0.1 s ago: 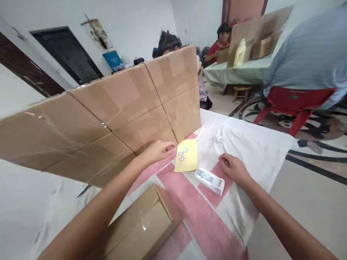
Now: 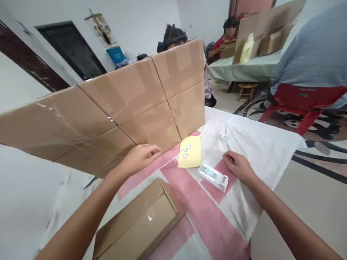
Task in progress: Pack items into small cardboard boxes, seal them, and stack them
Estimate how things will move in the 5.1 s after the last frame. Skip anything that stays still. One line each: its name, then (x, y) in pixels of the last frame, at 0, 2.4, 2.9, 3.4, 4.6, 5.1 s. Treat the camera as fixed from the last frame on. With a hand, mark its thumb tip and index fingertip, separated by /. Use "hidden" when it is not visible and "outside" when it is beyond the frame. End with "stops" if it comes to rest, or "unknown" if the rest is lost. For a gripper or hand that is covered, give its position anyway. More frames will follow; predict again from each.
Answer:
small brown cardboard box: (138, 222) (224, 109) (219, 107) stops
small brown cardboard box: hidden hidden hidden (74, 151) outside outside
white Super Meal packets: hidden hidden (76, 180) hidden outside outside
right hand: (224, 158)/(224, 160) (229, 119)/(246, 102) (135, 171)/(122, 157) (56, 179)/(61, 155) (28, 214)/(24, 216) (100, 231)/(100, 237)

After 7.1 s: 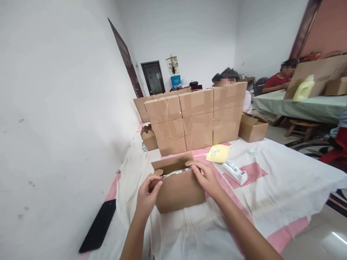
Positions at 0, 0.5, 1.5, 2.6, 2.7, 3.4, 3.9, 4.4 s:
small brown cardboard box: (178, 185) (186, 191) (184, 185) (182, 184) (182, 184) (181, 184) (184, 185) (184, 185)
left hand: (159, 181)/(160, 179) (165, 180)/(176, 172) (185, 189)/(180, 172) (185, 189)/(179, 173) (185, 189)/(179, 173) (186, 189)/(180, 173) (195, 191)/(185, 175) (195, 190)/(184, 174)
right hand: (192, 166)/(186, 165) (193, 169)/(193, 174) (233, 167)/(237, 170) (242, 176)/(246, 179) (243, 177)/(247, 180) (243, 179)/(248, 181) (209, 175)/(208, 175) (195, 171)/(194, 154)

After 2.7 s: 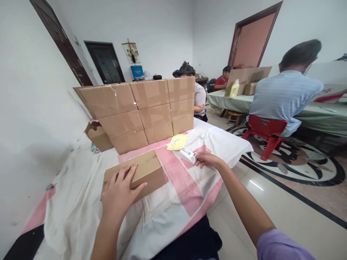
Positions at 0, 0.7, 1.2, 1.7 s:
small brown cardboard box: (137, 176) (138, 175) (143, 175) (146, 175)
left hand: (141, 180)/(134, 166) (142, 180)/(134, 166) (151, 179)/(140, 166) (151, 179)/(139, 166)
right hand: (194, 157)/(197, 158) (194, 159)/(197, 159) (162, 161)/(161, 161) (150, 160)/(151, 144)

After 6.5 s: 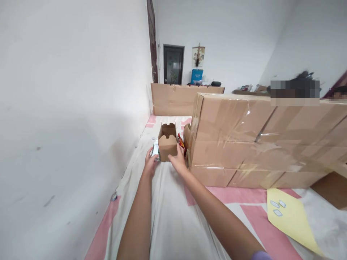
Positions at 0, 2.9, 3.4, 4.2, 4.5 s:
small brown cardboard box: (168, 142) hidden outside outside outside
small green and white carton: (156, 148) outside outside outside outside
right hand: (170, 156)/(177, 142) outside outside outside outside

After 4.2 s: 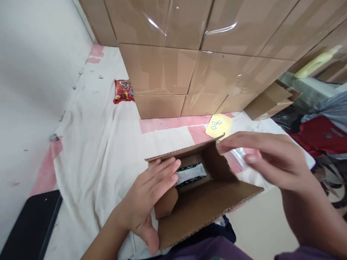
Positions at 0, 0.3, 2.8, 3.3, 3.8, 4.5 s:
small brown cardboard box: (195, 189) (193, 175) hidden hidden (191, 168) (197, 174)
left hand: (165, 255)/(177, 179) (169, 214)/(180, 179) unknown
right hand: (236, 157)/(218, 149) (259, 188)/(230, 163) (248, 156)/(251, 159) (245, 159)/(248, 160) (256, 155)/(255, 159) (253, 161)/(256, 162)

